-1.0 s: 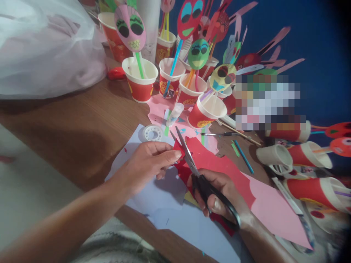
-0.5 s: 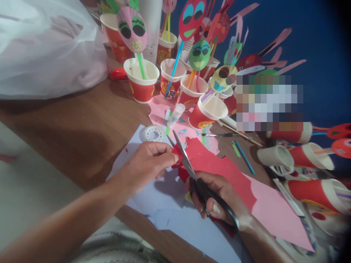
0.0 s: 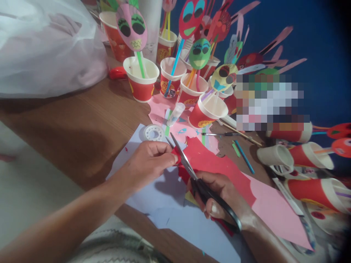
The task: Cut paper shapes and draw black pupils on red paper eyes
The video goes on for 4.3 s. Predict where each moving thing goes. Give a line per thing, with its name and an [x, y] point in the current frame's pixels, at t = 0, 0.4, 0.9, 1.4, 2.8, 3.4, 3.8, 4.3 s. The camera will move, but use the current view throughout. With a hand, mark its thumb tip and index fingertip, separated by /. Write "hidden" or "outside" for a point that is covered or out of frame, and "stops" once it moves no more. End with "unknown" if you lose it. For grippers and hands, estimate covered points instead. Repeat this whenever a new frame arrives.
left hand: [175, 157]/[167, 167] [179, 154]/[172, 166] [179, 156]/[169, 167] [178, 157]/[169, 167] [177, 155]/[171, 165] [177, 159]/[171, 167] [177, 159]/[171, 167] [182, 153]/[175, 164]

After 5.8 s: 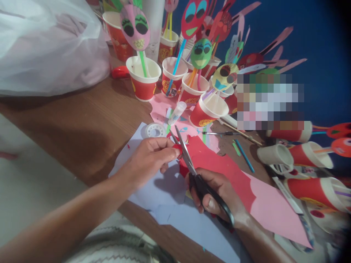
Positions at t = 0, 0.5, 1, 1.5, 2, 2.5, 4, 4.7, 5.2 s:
right hand: [201, 201]/[187, 186] [202, 205]/[188, 189] [205, 209]/[193, 191] [205, 199]/[190, 184] [204, 201]/[189, 188] [204, 206]/[190, 188] [207, 203]/[188, 188] [209, 208]/[195, 193] [210, 201]/[194, 187]

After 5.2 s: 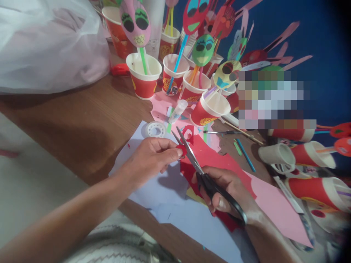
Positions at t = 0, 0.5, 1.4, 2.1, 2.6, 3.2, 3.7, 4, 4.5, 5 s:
black-handled scissors: [204, 176] [203, 178] [204, 178] [213, 166] [213, 161] [216, 161] [204, 172] [197, 176] stops
small red paper cutout: [181, 150] [181, 154] [181, 156] [182, 154] [190, 171] [195, 175] [182, 155] [181, 152] [182, 155] [182, 154]
red paper scrap with hole: [188, 134] [188, 137] [177, 143] stops
left hand: [182, 152]/[176, 161] [180, 155]/[174, 165] [179, 156]/[174, 166] [182, 154]/[175, 163] [193, 172]/[183, 179] [197, 182]/[189, 182] [185, 154]/[180, 158] [181, 150]/[176, 154] [183, 154]/[179, 157] [181, 155]/[179, 157]
right hand: [212, 201]/[195, 187] [214, 202]/[197, 191] [211, 209]/[200, 191] [219, 189]/[204, 176] [201, 190]/[199, 164] [195, 182]/[202, 162] [200, 198]/[196, 181] [194, 202]/[191, 188] [197, 203]/[190, 189] [196, 202]/[188, 187]

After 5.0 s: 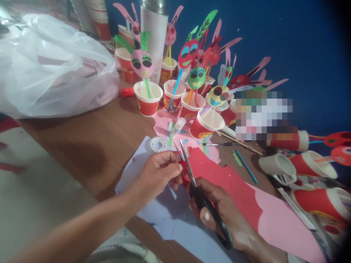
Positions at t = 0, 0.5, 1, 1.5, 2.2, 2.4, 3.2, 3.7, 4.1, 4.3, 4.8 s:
black-handled scissors: [196, 189] [196, 189] [199, 188] [202, 189] [202, 189] [205, 188] [210, 178] [209, 182] [203, 190] stops
small red paper cutout: [183, 167] [183, 167] [183, 165] [182, 167] [182, 167] [182, 165] [181, 158] [181, 161] [184, 169] [185, 170] [185, 171]
left hand: [182, 168]/[180, 170] [182, 168]/[179, 171] [184, 165]/[182, 172] [183, 166]/[180, 172] [181, 166]/[180, 173] [181, 166]/[179, 170] [179, 161]/[182, 160] [184, 161]/[180, 165] [185, 167]/[181, 169] [185, 169]/[183, 171] [186, 170]/[182, 172]
right hand: [197, 212]/[190, 200] [199, 212]/[193, 204] [203, 210]/[194, 202] [208, 212]/[195, 202] [203, 215]/[199, 205] [208, 211]/[201, 202] [210, 196]/[203, 187] [206, 209]/[205, 195] [204, 215]/[198, 202] [203, 215]/[198, 203] [201, 217]/[200, 205]

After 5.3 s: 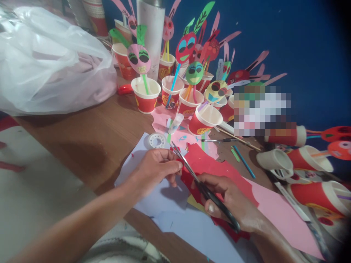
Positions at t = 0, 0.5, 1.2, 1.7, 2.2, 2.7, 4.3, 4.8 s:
black-handled scissors: [200, 184] [204, 176] [200, 176] [200, 174] [259, 166] [239, 182] [245, 179] [245, 179]
small red paper cutout: [183, 166] [179, 160] [179, 156] [181, 157] [180, 159] [202, 225] hidden hidden
red paper scrap with hole: [177, 151] [177, 151] [177, 151] [177, 151] [177, 151] [177, 151] [187, 158] [187, 173]
left hand: [182, 165]/[178, 169] [183, 160]/[180, 166] [181, 156]/[181, 161] [183, 157]/[176, 160] [183, 162]/[174, 160] [188, 224]/[189, 219] unknown
right hand: [198, 208]/[198, 200] [204, 201]/[200, 189] [202, 197]/[191, 185] [197, 195]/[192, 182] [250, 170]/[253, 152] [244, 193]/[243, 180] [183, 166]/[174, 170] [183, 174]/[181, 174]

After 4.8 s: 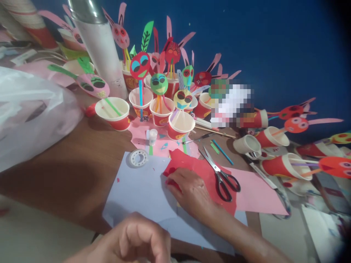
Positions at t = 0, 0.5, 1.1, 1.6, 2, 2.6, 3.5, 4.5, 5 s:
black-handled scissors: [219, 173] [219, 173] [219, 173] [222, 172] [225, 169] [233, 162] [239, 164] stops
large red paper sheet: [200, 179] [196, 187] [204, 188] [208, 189] [208, 189] [208, 189] [208, 190] [224, 199] [302, 201]
left hand: outside [183, 205]/[176, 211] [174, 192]/[174, 193] [171, 189]/[166, 195] [170, 185]/[171, 188] [169, 165]/[170, 170] [170, 172]/[169, 162] [179, 168]/[177, 172] [176, 169]/[176, 174]
right hand: [170, 184]/[168, 184] [181, 160]/[176, 157] [190, 156]/[188, 158] [214, 156]/[214, 154] [213, 160]/[215, 159] [222, 157]/[224, 155] [201, 184]/[201, 163] [213, 172]/[213, 175] [281, 154]/[260, 158]

